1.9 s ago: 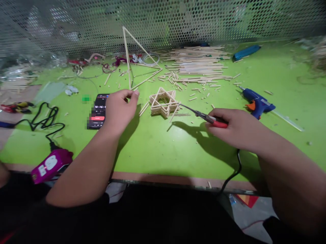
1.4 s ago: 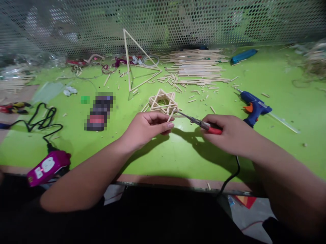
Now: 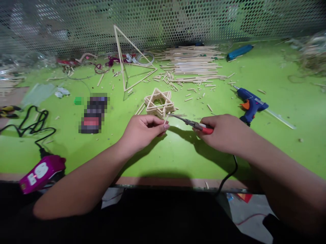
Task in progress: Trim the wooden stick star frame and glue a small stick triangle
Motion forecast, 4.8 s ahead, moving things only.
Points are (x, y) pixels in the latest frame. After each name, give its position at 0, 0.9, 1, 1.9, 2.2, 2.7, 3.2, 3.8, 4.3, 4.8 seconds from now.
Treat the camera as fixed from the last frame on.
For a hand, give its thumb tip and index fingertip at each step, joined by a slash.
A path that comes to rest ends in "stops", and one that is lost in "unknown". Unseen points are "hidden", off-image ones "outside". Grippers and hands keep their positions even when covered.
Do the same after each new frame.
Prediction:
red and grey pruning shears: (200, 127) (202, 120) (201, 121) (196, 125) (196, 125) (197, 127) (204, 114) (205, 108) (207, 107) (211, 103)
short wooden stick: (166, 119) (166, 117) (165, 117) (165, 120) (165, 121) (165, 120) (165, 122) (136, 97) (142, 106) (135, 107)
short wooden stick: (140, 108) (140, 108) (140, 108) (140, 108) (140, 108) (140, 108) (140, 108) (140, 108) (135, 108) (131, 107)
left hand: (177, 127)/(167, 125) (173, 124)/(167, 121) (173, 124)/(168, 120) (173, 126)/(167, 122) (174, 128)/(167, 123) (166, 123)/(167, 121) (171, 127)/(168, 123) (140, 99)/(139, 96) (142, 111)/(140, 109) (134, 116)/(136, 116)
right hand: (199, 133)/(205, 136) (201, 127)/(206, 127) (201, 129)/(204, 126) (203, 133)/(201, 126) (203, 132)/(200, 125) (194, 133)/(201, 132) (202, 121)/(212, 119) (208, 116)/(211, 110) (210, 115)/(213, 106) (212, 111)/(217, 99)

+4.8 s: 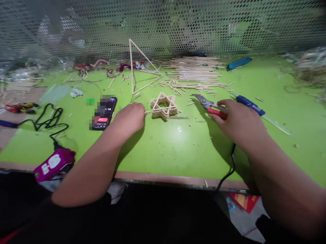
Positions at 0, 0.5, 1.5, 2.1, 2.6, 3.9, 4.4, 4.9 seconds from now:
red and grey pruning shears: (211, 108) (203, 107) stops
short wooden stick: (142, 108) (134, 108) (171, 130) (168, 116) (165, 119) hidden hidden hidden
short wooden stick: (139, 107) (135, 106) (173, 127) (185, 130) (184, 129) hidden hidden (201, 126)
short wooden stick: (148, 113) (132, 110) (171, 134) hidden hidden hidden hidden hidden
left hand: (140, 116)/(141, 117) (139, 107)/(137, 113) (177, 135)/(171, 129) (173, 130)/(172, 127) (164, 127)/(164, 125) unknown
right hand: (212, 115)/(217, 104) (205, 112)/(208, 102) (172, 128)/(173, 120) (181, 130)/(180, 127) (188, 122)/(183, 122) unknown

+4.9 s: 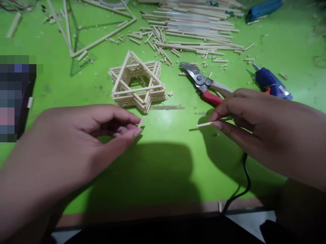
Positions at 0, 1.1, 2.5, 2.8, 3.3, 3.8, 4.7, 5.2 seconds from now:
short wooden stick: (205, 125) (165, 132) (159, 139) (159, 139) (159, 139) (166, 141) stops
short wooden stick: hidden hidden (165, 151) (151, 154) (161, 151) stops
right hand: (221, 123)/(215, 124) (173, 140)/(166, 137) (171, 158)/(165, 160) (155, 158)/(153, 165) (186, 154)/(182, 144) (180, 152)/(173, 139) (179, 151)/(169, 142) (180, 151)/(169, 142)

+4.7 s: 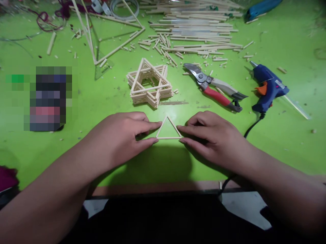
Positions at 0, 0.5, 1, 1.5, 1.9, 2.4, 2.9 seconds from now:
left hand: (156, 136)/(162, 126) (156, 136)/(161, 127) (156, 136)/(161, 127) (155, 136)/(161, 127) (153, 136)/(160, 127) (157, 128)/(161, 121) (160, 130)/(162, 119)
right hand: (184, 138)/(176, 131) (184, 138)/(175, 131) (184, 138)/(175, 131) (183, 138)/(176, 130) (184, 138)/(176, 130) (186, 135)/(176, 130) (181, 132)/(175, 129)

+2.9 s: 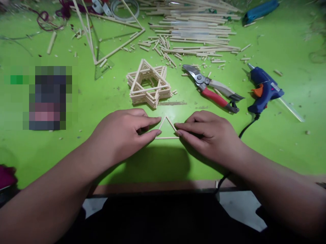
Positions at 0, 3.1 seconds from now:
blue hot glue gun: (265, 87) (311, 96)
left hand: (158, 129)/(160, 119) outside
right hand: (179, 132)/(174, 129) (291, 131)/(284, 123)

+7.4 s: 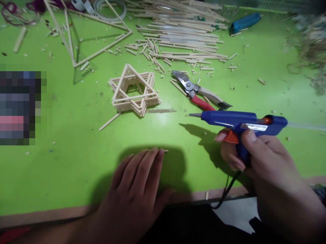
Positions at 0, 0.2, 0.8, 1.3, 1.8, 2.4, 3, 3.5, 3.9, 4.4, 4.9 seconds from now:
blue hot glue gun: (246, 125) (254, 121) (261, 100) (260, 103) (262, 108) stops
short wooden stick: (110, 122) (110, 122) (110, 122) (110, 121) (110, 117) (111, 118) (118, 123) (118, 131) (135, 135) (151, 130) (151, 128)
short wooden stick: (157, 150) (161, 152) (151, 139) (151, 139) (151, 139) (151, 139) (151, 139) (136, 127) (155, 146) (169, 151) (165, 145)
left hand: (168, 183)/(162, 153) (169, 183)/(161, 153) (109, 169)/(107, 135) (108, 122)/(109, 117) (104, 121)/(109, 123) (103, 120)/(105, 123) (111, 128)/(122, 120) (115, 132)/(124, 125) (133, 139)/(141, 131) (148, 134)/(155, 132) (152, 130)/(155, 119)
right hand: (242, 130)/(219, 141) (229, 137)/(228, 145) (258, 109)/(251, 123) (263, 109)/(261, 124) (206, 134)/(201, 133) (182, 138)/(181, 142) (194, 100)/(185, 90) (164, 115)/(163, 116) (178, 135)/(175, 140) (172, 138)/(171, 143) (168, 136)/(167, 142)

